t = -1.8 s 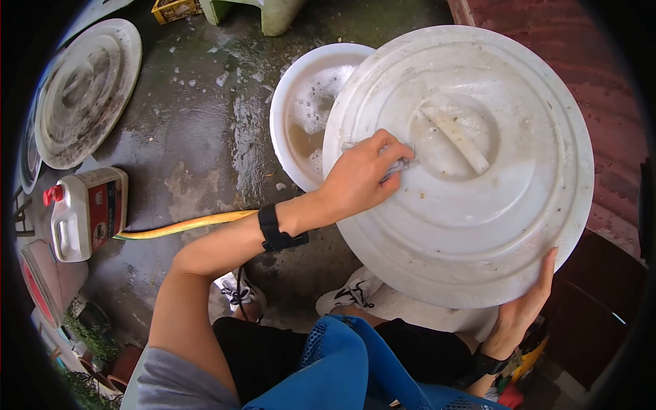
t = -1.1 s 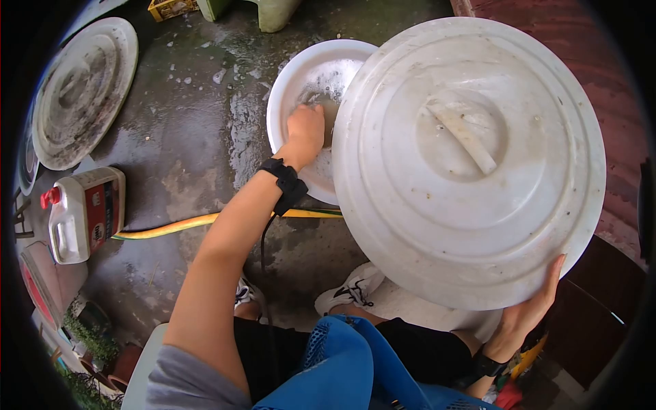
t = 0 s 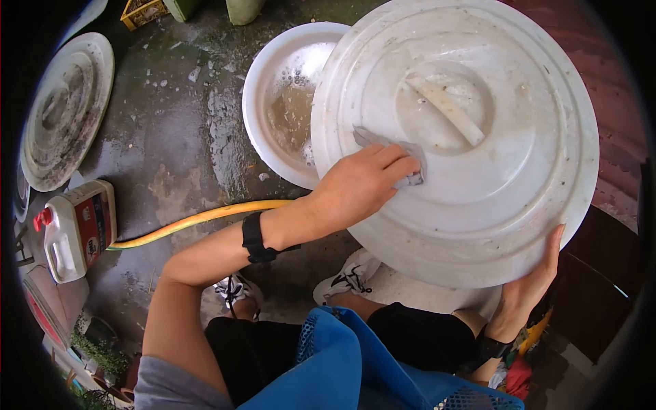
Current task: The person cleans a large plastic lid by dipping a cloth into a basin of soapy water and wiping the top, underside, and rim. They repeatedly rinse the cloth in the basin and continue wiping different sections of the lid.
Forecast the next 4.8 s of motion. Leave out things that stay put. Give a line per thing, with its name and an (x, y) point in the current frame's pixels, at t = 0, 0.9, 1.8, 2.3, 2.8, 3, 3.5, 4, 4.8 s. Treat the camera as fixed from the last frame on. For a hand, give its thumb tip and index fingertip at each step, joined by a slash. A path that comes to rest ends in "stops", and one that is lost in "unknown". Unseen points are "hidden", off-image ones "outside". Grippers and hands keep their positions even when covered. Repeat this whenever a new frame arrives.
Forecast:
grey cloth: (395, 154) (374, 136) (406, 172) (380, 145) (364, 106) (352, 83) (384, 86) (396, 113) (314, 79)
left hand: (389, 181)/(409, 160) (383, 153)/(389, 138) (405, 175)/(406, 159) (380, 156)/(382, 142) (364, 115)/(361, 102) (355, 91)/(350, 81) (389, 97)/(392, 85) (389, 114)/(402, 106) (317, 91)/(317, 79)

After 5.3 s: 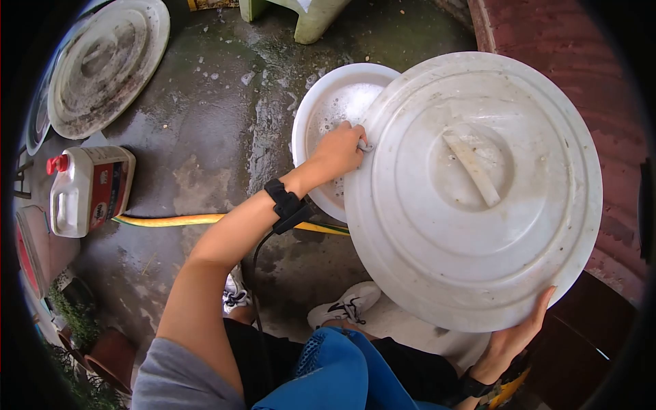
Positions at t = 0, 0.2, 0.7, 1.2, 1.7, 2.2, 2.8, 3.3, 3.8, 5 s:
large white plastic lid: (473, 186) (473, 185) (473, 181) (468, 169) (422, 151) (383, 160) (379, 171) (390, 162) (417, 148) hidden
grey cloth: (363, 145) (370, 102) (362, 171) (310, 125) (241, 147) (198, 159) (250, 148) (256, 159) (253, 144) hidden
white wash basin: (362, 142) (362, 142) (362, 142) (365, 143) (299, 138) (254, 141) (258, 146) stops
left hand: (357, 153)/(363, 144) (367, 114)/(370, 105) (350, 172)/(359, 167) (317, 111)/(300, 102) (244, 138)/(234, 129) (196, 152)/(188, 137) (266, 123)/(256, 120) (265, 136)/(267, 147) (267, 141)/(257, 129) outside
right hand: (554, 291)/(542, 273) (553, 291)/(541, 276) (560, 287)/(547, 269) (575, 276)/(558, 255) (565, 253)/(544, 228) (520, 212)/(498, 196) (515, 214)/(494, 198) (525, 255)/(498, 225) (498, 244)/(489, 229) unknown

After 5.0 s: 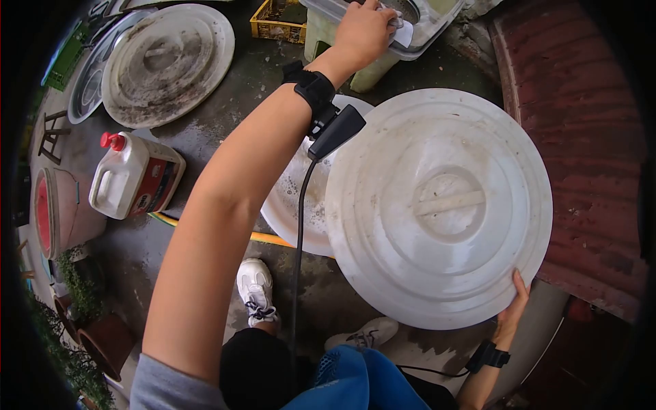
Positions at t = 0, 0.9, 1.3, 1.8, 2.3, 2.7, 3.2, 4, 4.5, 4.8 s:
large white plastic lid: hidden (441, 207) (441, 206) (435, 206) (438, 201) (440, 193) stops
white cloth: (397, 28) (316, 185) (353, 151) (347, 149) (344, 218) (345, 179) (349, 150) (345, 156) (336, 165) (332, 195)
left hand: (392, 29)/(393, 10) (313, 174)/(309, 165) (345, 165)/(356, 147) (341, 158)/(350, 143) (337, 216)/(347, 205) (338, 186)/(348, 175) (341, 160)/(348, 150) (339, 165)/(345, 154) (331, 178)/(339, 167) (325, 200)/(334, 191)

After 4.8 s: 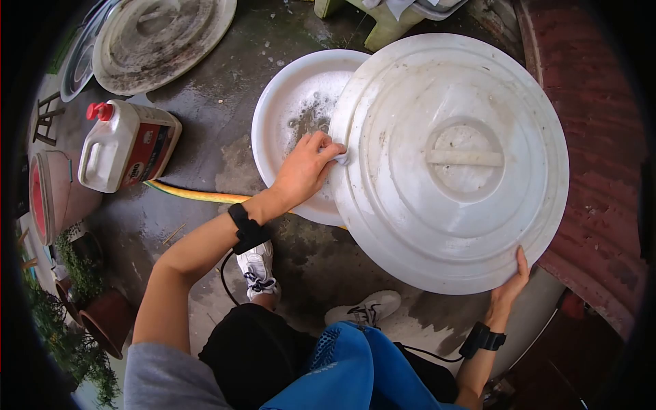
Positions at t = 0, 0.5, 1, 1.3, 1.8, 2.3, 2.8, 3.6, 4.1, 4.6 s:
large white plastic lid: (453, 162) (453, 166) (455, 169) (453, 182) stops
white cloth: (339, 157) (309, 115) (381, 119) (374, 178) (383, 157) (399, 134) (407, 128) (426, 154) (334, 104) (387, 125)
left hand: (332, 163)/(342, 152) (307, 131)/(310, 114) (378, 136)/(386, 121) (373, 197)/(396, 187) (376, 178)/(399, 168) (380, 145)/(401, 136) (395, 143)/(410, 130) (412, 162)/(429, 151) (326, 116)/(335, 101) (373, 138)/(383, 125)

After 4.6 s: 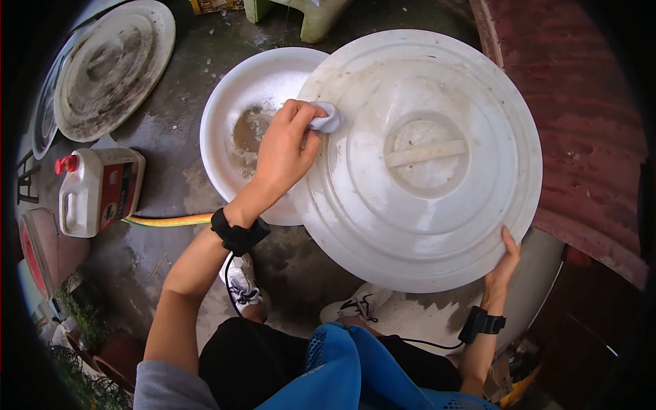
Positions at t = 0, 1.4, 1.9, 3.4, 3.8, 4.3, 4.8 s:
large white plastic lid: (417, 159) (418, 153) (416, 160) (469, 168) (508, 166) (546, 165) (583, 132)
white cloth: (323, 117) (326, 138) (334, 159) hidden hidden hidden hidden
left hand: (311, 134)/(319, 118) (319, 154)/(332, 141) (317, 169)/(335, 154) (321, 88)/(338, 101) (349, 88)/(361, 99) (368, 97)/(384, 109) (407, 103)/(431, 121)
right hand: (505, 230)/(509, 217) (503, 229)/(507, 215) (505, 231)/(507, 218) (583, 279)/(563, 238) (568, 282)/(564, 248) (623, 269)/(623, 239) unknown

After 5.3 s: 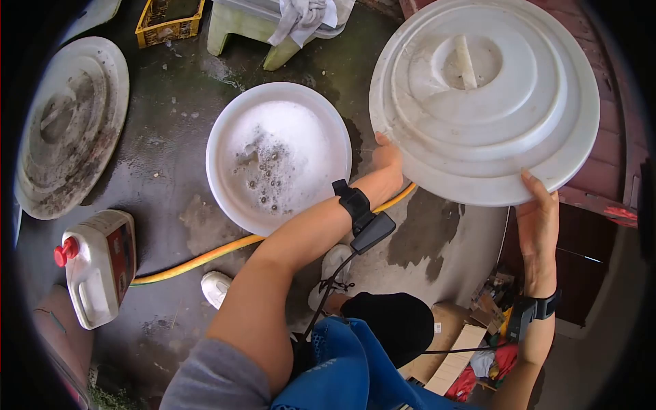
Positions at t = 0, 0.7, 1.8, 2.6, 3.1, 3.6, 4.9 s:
large white plastic lid: (481, 92) (433, 106) (391, 131) (388, 133) (390, 147) (388, 149) (379, 146)
white cloth: hidden hidden (295, 123) (307, 134) (279, 185) hidden hidden
left hand: (377, 132)/(397, 149) (281, 171)/(279, 151) (297, 130)/(302, 113) (309, 147)/(308, 140) (251, 144)/(248, 140) (297, 118)/(298, 116) (371, 136)/(369, 135)
right hand: (532, 172)/(529, 155) (522, 145)/(509, 134) (459, 186)/(450, 174) (455, 193)/(445, 181) (463, 198)/(452, 189) (461, 198)/(450, 189) (453, 196)/(443, 185)

